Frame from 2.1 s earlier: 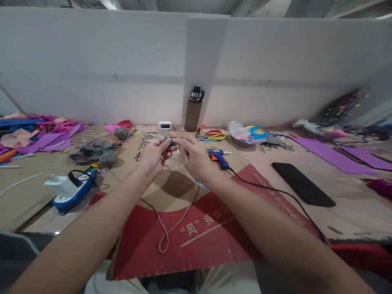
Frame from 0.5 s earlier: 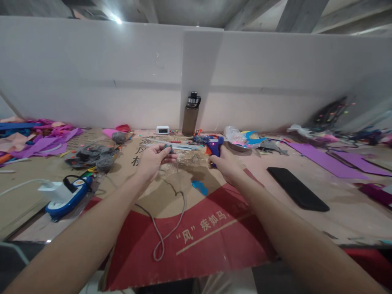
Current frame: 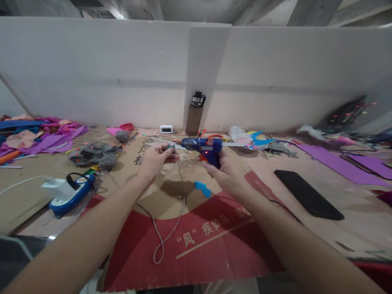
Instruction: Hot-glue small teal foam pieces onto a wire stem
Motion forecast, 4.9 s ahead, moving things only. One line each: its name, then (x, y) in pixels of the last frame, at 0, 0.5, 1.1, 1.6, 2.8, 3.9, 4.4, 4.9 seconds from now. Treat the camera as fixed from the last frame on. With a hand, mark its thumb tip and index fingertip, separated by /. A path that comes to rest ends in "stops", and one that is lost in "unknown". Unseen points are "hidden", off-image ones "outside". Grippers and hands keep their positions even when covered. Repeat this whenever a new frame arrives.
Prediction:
blue hot glue gun: (206, 146) (201, 150) (200, 153) (201, 152) (220, 156) (224, 166) stops
teal foam and grey yarn craft piece: (171, 149) (171, 149) (171, 149) (171, 149) (171, 148) (175, 150) (175, 150) (180, 153)
long grey yarn strand: (162, 243) (161, 242) (161, 243) (162, 242) (163, 241) (165, 239) (169, 234) (171, 230)
left hand: (177, 148)/(174, 150) (178, 148)/(175, 150) (177, 149)/(175, 151) (176, 150)/(175, 151) (176, 149)/(175, 150) (180, 151)/(180, 151) (180, 151)/(178, 151) (187, 155)/(185, 154)
right hand: (203, 161)/(203, 151) (202, 164)/(199, 157) (202, 165)/(197, 155) (201, 164)/(197, 154) (219, 162)/(220, 163) (185, 150)/(186, 149) (188, 149)/(186, 153) (184, 145)/(189, 157)

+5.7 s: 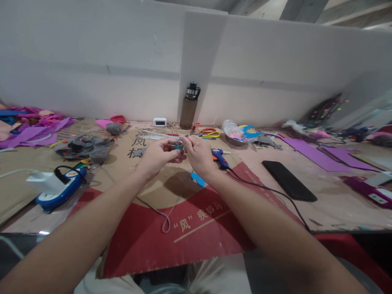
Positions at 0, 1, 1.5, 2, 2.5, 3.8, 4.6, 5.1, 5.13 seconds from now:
teal foam and grey yarn craft piece: (179, 148) (177, 148) (177, 149) (178, 147) (177, 147) (188, 144) (176, 148) stops
left hand: (184, 151)/(184, 145) (180, 144)/(179, 144) (182, 148)/(183, 146) (181, 145)/(182, 147) (180, 144)/(178, 145) (177, 147)/(175, 149) (180, 149)/(176, 151) (182, 151)/(177, 153) (182, 151)/(177, 153)
right hand: (180, 136)/(186, 151) (179, 141)/(185, 153) (179, 142)/(184, 154) (182, 136)/(185, 154) (180, 143)/(182, 142) (191, 138)/(194, 144) (179, 145)/(181, 146) stops

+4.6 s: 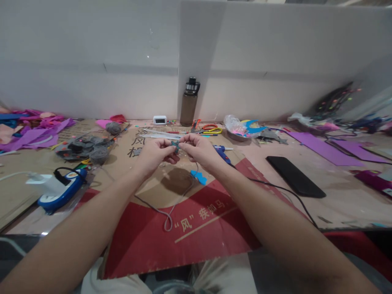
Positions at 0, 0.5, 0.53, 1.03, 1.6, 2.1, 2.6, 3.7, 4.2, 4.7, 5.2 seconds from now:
teal foam and grey yarn craft piece: (175, 146) (177, 147) (177, 147) (177, 149) (176, 147) (178, 149) (177, 148) (176, 147) (179, 147) (178, 160) (179, 161)
long grey yarn strand: (169, 216) (170, 215) (170, 215) (169, 215) (169, 216) (169, 215) (169, 215) (171, 210) stops
left hand: (179, 147)/(175, 149) (182, 149)/(176, 151) (181, 149)/(176, 151) (183, 150)/(178, 152) (181, 149)/(174, 152) (184, 151)/(179, 152) (181, 148)/(177, 145) (178, 141)/(178, 143) (180, 142)/(180, 144) (164, 142)/(163, 145) (177, 146)/(176, 151)
right hand: (178, 143)/(180, 144) (180, 145)/(183, 145) (180, 145)/(183, 145) (178, 146)/(183, 145) (178, 141)/(179, 143) (179, 147)/(183, 146) (177, 142)/(179, 140) (180, 142)/(184, 150) (181, 141)/(182, 144) (181, 155)/(182, 160) (182, 154)/(179, 150)

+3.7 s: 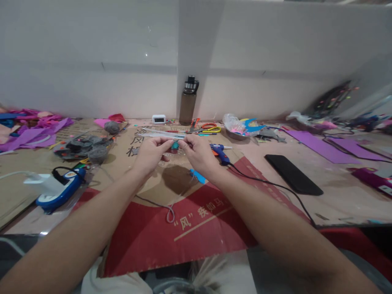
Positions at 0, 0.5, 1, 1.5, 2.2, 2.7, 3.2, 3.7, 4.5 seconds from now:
teal foam and grey yarn craft piece: (175, 146) (177, 146) (177, 159) (178, 160) (178, 156) (177, 157) (177, 159) (178, 154) (168, 144)
left hand: (177, 140)/(176, 142) (178, 141)/(179, 143) (162, 141)/(162, 144) (176, 145)/(174, 150) (180, 147)/(176, 154) (180, 145)/(178, 146) (181, 149)/(178, 151) (182, 160)/(181, 157) (170, 145)/(168, 146)
right hand: (179, 141)/(183, 149) (180, 140)/(181, 143) (180, 154)/(181, 159) (180, 153)/(178, 149) (179, 149)/(176, 151) (177, 147)/(177, 148) (178, 148)/(177, 151) (182, 144)/(184, 144) (163, 195)/(169, 193)

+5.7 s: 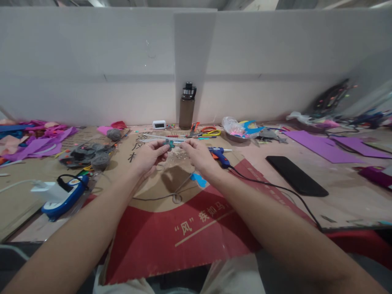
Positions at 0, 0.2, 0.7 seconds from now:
right hand: (181, 143)/(183, 148) (180, 145)/(180, 154) (169, 154)/(174, 145)

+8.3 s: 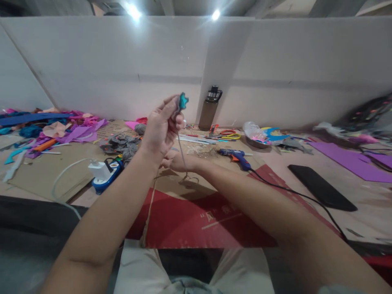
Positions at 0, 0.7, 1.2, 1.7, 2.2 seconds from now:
teal foam and grey yarn craft piece: (182, 102) (170, 48) (185, 98) (185, 124) (192, 134)
long grey yarn strand: (185, 170) (179, 181) (192, 247) (198, 245) (213, 238)
left hand: (178, 95)/(177, 95) (163, 42)/(168, 41) (181, 93)/(181, 91) (184, 120)/(182, 120) (190, 132)/(190, 131)
right hand: (153, 165)/(149, 165) (154, 215)/(157, 213) (227, 284)/(214, 257) (222, 195)/(205, 185) (242, 212)/(244, 218)

